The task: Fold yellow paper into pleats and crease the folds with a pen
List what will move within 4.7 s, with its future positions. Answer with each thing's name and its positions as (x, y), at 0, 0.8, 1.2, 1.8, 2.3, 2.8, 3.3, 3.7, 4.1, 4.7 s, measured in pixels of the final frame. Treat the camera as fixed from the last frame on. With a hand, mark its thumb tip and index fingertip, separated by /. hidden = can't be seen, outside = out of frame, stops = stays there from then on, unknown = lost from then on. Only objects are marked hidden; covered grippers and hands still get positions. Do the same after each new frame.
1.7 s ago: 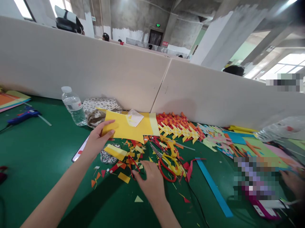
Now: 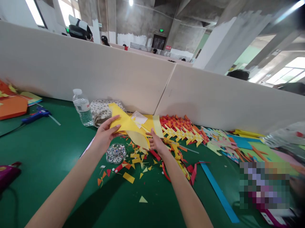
bright yellow paper sheet: (129, 126) (136, 136) (135, 137) (135, 158) (135, 163) (137, 173) (139, 174) (139, 178) (138, 185) (141, 175)
pale yellow paper sheet: (139, 139) hidden hidden (138, 133) stops
left hand: (121, 126)/(119, 116) (127, 147)/(125, 137) (128, 156)/(126, 142) (112, 168)/(113, 154) (117, 181)/(119, 177) (121, 193)/(119, 182) (124, 184)/(111, 162) (124, 176)/(111, 157) (120, 180)/(109, 161) (123, 168)/(124, 161)

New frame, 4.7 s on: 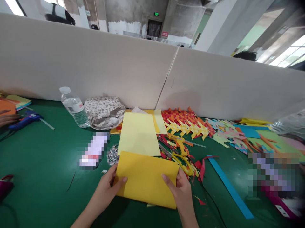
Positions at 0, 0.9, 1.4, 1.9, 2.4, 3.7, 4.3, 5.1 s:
bright yellow paper sheet: (147, 180) (150, 169) (150, 170) (145, 175) (149, 172) (144, 168) (142, 163) (143, 162)
left hand: (126, 174)/(127, 165) (127, 163)/(129, 159) (126, 164)/(128, 158) (124, 161)/(128, 157) (127, 158)/(130, 155) (127, 153)/(127, 154) (122, 148)/(121, 148) (121, 148)/(120, 148)
right hand: (165, 174)/(168, 165) (166, 164)/(172, 159) (167, 165)/(170, 162) (156, 156)/(157, 153) (157, 153)/(157, 155) (152, 152)/(151, 153) (162, 150)/(163, 145) (164, 148)/(170, 141)

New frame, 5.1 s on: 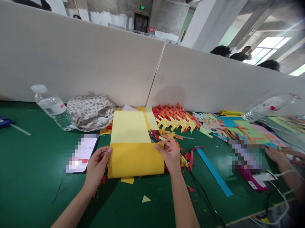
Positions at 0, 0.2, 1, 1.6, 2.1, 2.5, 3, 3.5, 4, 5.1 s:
bright yellow paper sheet: (136, 160) (136, 160) (136, 160) (131, 161) (132, 157) (131, 154) (132, 154) (132, 154) (134, 156) (131, 147)
left hand: (112, 149)/(112, 149) (112, 149)/(112, 149) (111, 149)/(111, 148) (108, 154)/(107, 152) (118, 156)/(119, 147) (118, 153)/(119, 146) (118, 154)/(119, 147) (119, 153)/(120, 147) (116, 151)/(117, 155) (119, 154)/(120, 157)
right hand: (156, 145)/(161, 136) (156, 145)/(161, 136) (156, 144)/(162, 136) (136, 148)/(135, 150) (144, 139)/(144, 140) (145, 143)/(145, 144) (147, 143)/(146, 144) stops

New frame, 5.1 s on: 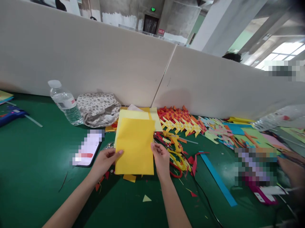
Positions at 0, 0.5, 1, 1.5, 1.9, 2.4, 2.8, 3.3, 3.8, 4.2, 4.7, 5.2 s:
bright yellow paper sheet: (135, 146) (131, 141) (136, 135) (136, 137) (134, 159) (129, 175) (130, 175) (128, 176) (129, 176) (126, 180) (131, 176) (133, 176)
left hand: (124, 152)/(124, 155) (121, 147)/(120, 150) (121, 148)/(121, 148) (120, 148)/(119, 148) (125, 153)/(127, 148) (117, 146)/(120, 145) (114, 143)/(116, 146) (112, 143)/(114, 146) (111, 143)/(113, 145) (111, 143)/(113, 146) (114, 144)/(115, 146) (114, 144)/(114, 145)
right hand: (151, 145)/(150, 146) (146, 150)/(147, 149) (151, 146)/(150, 146) (150, 148)/(151, 148) (149, 147)/(146, 150) (142, 152)/(147, 161) (142, 152)/(150, 161) (142, 152)/(151, 161) (140, 152)/(146, 162) (141, 152)/(142, 158) (144, 150)/(144, 156) (145, 149)/(143, 155)

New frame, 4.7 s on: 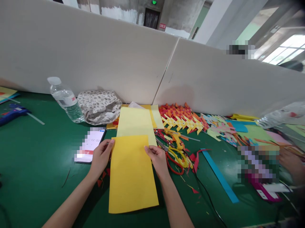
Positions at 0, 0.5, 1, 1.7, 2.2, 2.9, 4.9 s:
bright yellow paper sheet: (132, 173) (134, 173) (135, 175) (135, 159) (135, 142) (138, 137) (135, 151)
left hand: (115, 141)/(116, 143) (115, 141)/(115, 143) (115, 141)/(115, 144) (121, 146)/(121, 149) (122, 145)/(121, 150) (122, 146)/(119, 152) unknown
right hand: (145, 147)/(145, 153) (146, 146)/(145, 152) (148, 146)/(146, 150) (153, 144)/(151, 146) (148, 145)/(148, 146) (151, 144)/(151, 146) (152, 149)/(153, 156)

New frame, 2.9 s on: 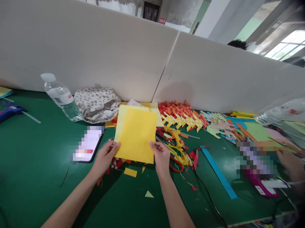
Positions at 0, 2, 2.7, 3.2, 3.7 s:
bright yellow paper sheet: (137, 135) (134, 150) (134, 164) (134, 179) (134, 177)
right hand: (151, 142)/(150, 144) (151, 148)/(152, 155) (150, 151)/(150, 156) (151, 149)/(157, 159) (149, 149)/(156, 159)

